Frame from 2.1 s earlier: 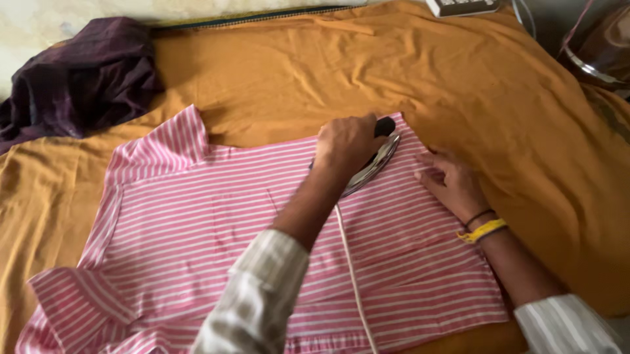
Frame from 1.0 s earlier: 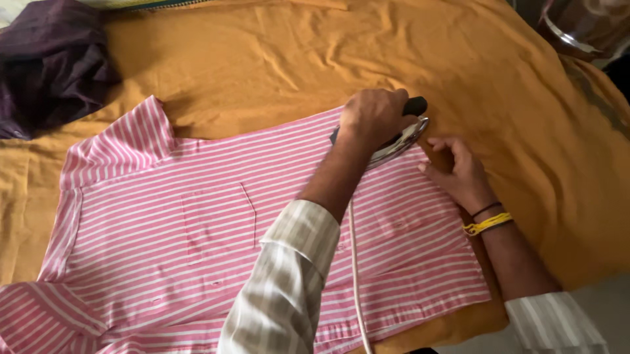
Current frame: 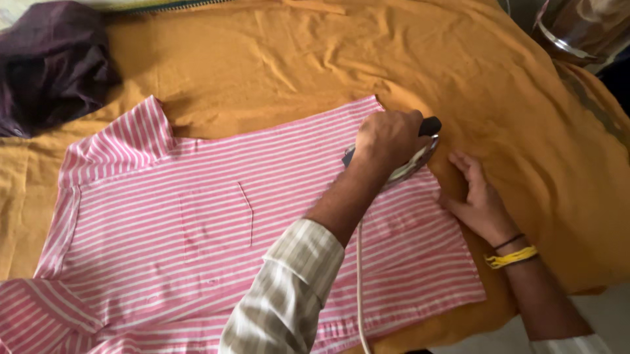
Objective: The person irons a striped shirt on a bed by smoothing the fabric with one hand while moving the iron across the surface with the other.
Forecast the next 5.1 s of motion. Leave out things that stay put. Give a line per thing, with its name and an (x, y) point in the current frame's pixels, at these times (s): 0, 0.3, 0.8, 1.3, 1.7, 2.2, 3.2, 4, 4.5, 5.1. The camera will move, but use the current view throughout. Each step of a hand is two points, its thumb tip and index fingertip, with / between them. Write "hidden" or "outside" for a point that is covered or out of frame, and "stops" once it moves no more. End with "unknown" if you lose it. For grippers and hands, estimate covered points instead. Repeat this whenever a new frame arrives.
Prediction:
black and silver clothes iron: (402, 152) (383, 184) (400, 185) (389, 198) (380, 223) (433, 205) (411, 194) (405, 164) (372, 161) (365, 172)
left hand: (430, 140)/(409, 130) (413, 166)/(389, 156) (435, 173)/(409, 159) (420, 183)/(394, 167) (406, 213)/(380, 195) (470, 197)/(443, 182) (445, 177)/(422, 166) (436, 152)/(412, 138) (397, 140)/(373, 132) (388, 153)/(364, 143)
right hand: (439, 196)/(458, 153) (441, 193)/(450, 159) (468, 181)/(479, 157) (468, 185)/(478, 168) (465, 184)/(474, 164) (487, 181)/(500, 160) (480, 168)/(481, 155) (434, 206)/(433, 196) (438, 204)/(444, 201) (437, 201)/(440, 197)

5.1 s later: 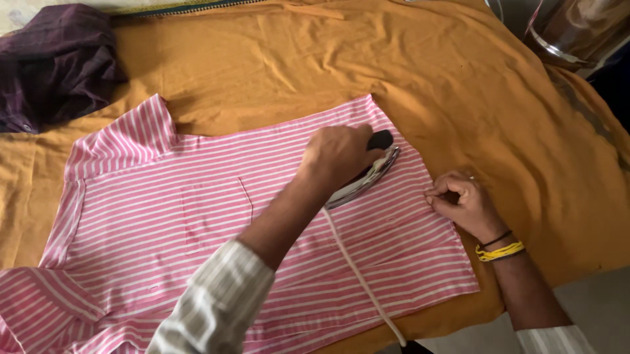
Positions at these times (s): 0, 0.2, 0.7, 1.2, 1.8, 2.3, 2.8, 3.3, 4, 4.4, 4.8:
black and silver clothes iron: (361, 171) (350, 150) (352, 146) (367, 138) (362, 142) (347, 163) (376, 143) (343, 140) (316, 175) (325, 242) (402, 209)
left hand: (383, 153)/(360, 143) (378, 127)/(352, 122) (371, 114)/(350, 118) (376, 99)/(357, 89) (222, 177)/(200, 158) (218, 182)/(193, 155) (211, 181)/(185, 153) (208, 181)/(182, 155) (203, 180)/(182, 153) stops
right hand: (432, 201)/(435, 196) (433, 202)/(435, 197) (434, 201)/(437, 197) (436, 203)/(435, 197) (417, 156)/(426, 127) (351, 175)/(365, 137) (388, 148)/(394, 121) (355, 139)/(356, 115) (332, 170)/(325, 145) (352, 246)/(338, 214) (430, 208)/(412, 186)

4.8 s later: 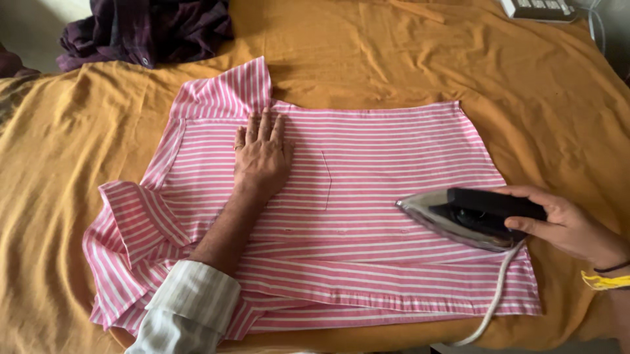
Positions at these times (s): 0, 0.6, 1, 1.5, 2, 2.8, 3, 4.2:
black and silver clothes iron: (472, 216) (370, 225) (301, 232) (256, 235) (253, 239) (275, 239) (315, 240) (300, 230)
left hand: (291, 141)/(277, 112) (270, 241)/(260, 196) (224, 239)/(194, 209) (179, 241)/(173, 218) (168, 233)/(110, 213) (152, 222)/(129, 219) (154, 219)/(127, 215) (235, 245)/(191, 212)
right hand: (506, 222)/(491, 196) (402, 230)/(387, 199) (326, 237)/(308, 205) (278, 236)/(261, 203) (273, 244)/(256, 206) (297, 246)/(278, 208) (337, 248)/(317, 207) (322, 235)/(307, 195)

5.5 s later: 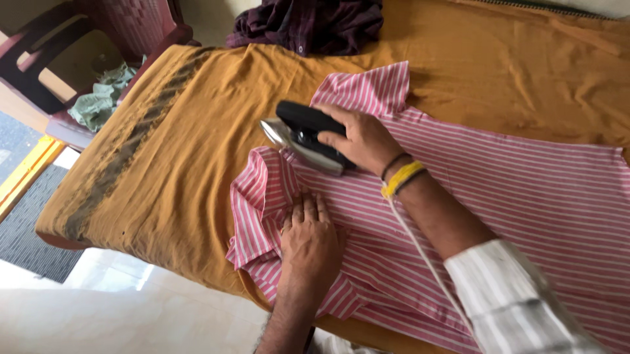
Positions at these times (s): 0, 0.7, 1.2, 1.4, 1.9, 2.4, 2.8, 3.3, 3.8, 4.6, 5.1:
black and silver clothes iron: (308, 137) (327, 137) (430, 194) outside (460, 230) (435, 162) (422, 159) (508, 221) (405, 217) (373, 223) (508, 264)
left hand: (343, 228)/(314, 193) (340, 226)/(313, 194) (336, 224)/(316, 195) (346, 221)/(324, 193) (376, 234)/(361, 192) (372, 233)/(352, 193) (367, 232)/(340, 190) (346, 227)/(314, 189) (314, 220)/(312, 185) (321, 203)/(302, 182) (336, 211)/(305, 179)
right hand: (319, 140)/(316, 106) (337, 137)/(338, 104) (459, 194)/(448, 171) (582, 237)/(574, 208) (487, 245)/(483, 209) (456, 164)/(455, 135) (436, 167)/(437, 139) (541, 224)/(526, 195) (430, 226)/(418, 193) (389, 234)/(374, 199) (544, 281)/(527, 242)

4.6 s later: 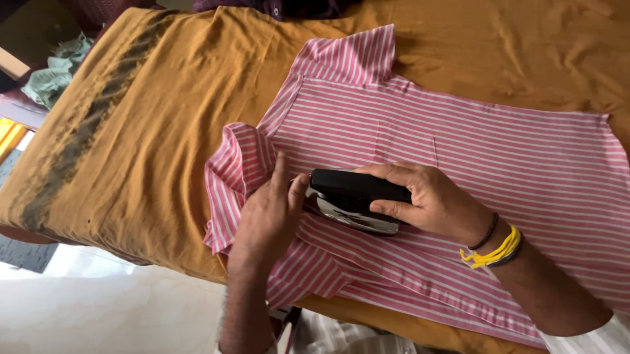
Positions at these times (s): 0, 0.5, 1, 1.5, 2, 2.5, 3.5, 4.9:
black and silver clothes iron: (356, 200) (490, 235) (374, 206) (489, 234) (440, 214) (581, 246) (617, 252) (474, 133)
left hand: (301, 180)/(280, 157) (317, 188)/(284, 155) (312, 180)/(289, 157) (319, 184)/(288, 155) (337, 203)/(345, 158) (356, 196)/(340, 159) (440, 246)/(431, 205) (441, 263)/(429, 202)
right hand: (372, 210)/(356, 174) (523, 250)/(509, 213) (388, 219)/(373, 186) (523, 254)/(506, 219) (472, 232)/(453, 197) (616, 262)/(604, 226) outside (499, 136)/(507, 111)

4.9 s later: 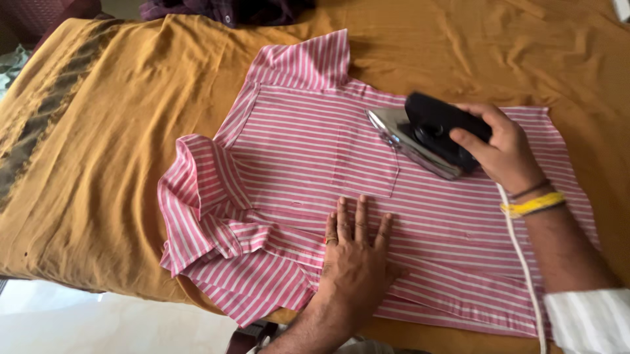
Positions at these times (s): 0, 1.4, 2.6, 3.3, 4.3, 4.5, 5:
black and silver clothes iron: (430, 136) (363, 105) (286, 92) (317, 93) (366, 120) (383, 186) (380, 120)
left hand: (408, 267)/(392, 207) (357, 238)/(331, 195) (301, 219)/(266, 190) (292, 214)/(267, 201) (316, 232)/(297, 187) (309, 223)/(283, 187) (297, 223)/(262, 187)
right hand: (453, 138)/(457, 113) (380, 104)/(386, 80) (298, 87)/(301, 63) (334, 90)/(329, 63) (385, 114)/(382, 91) (414, 194)/(399, 163) (400, 118)/(402, 95)

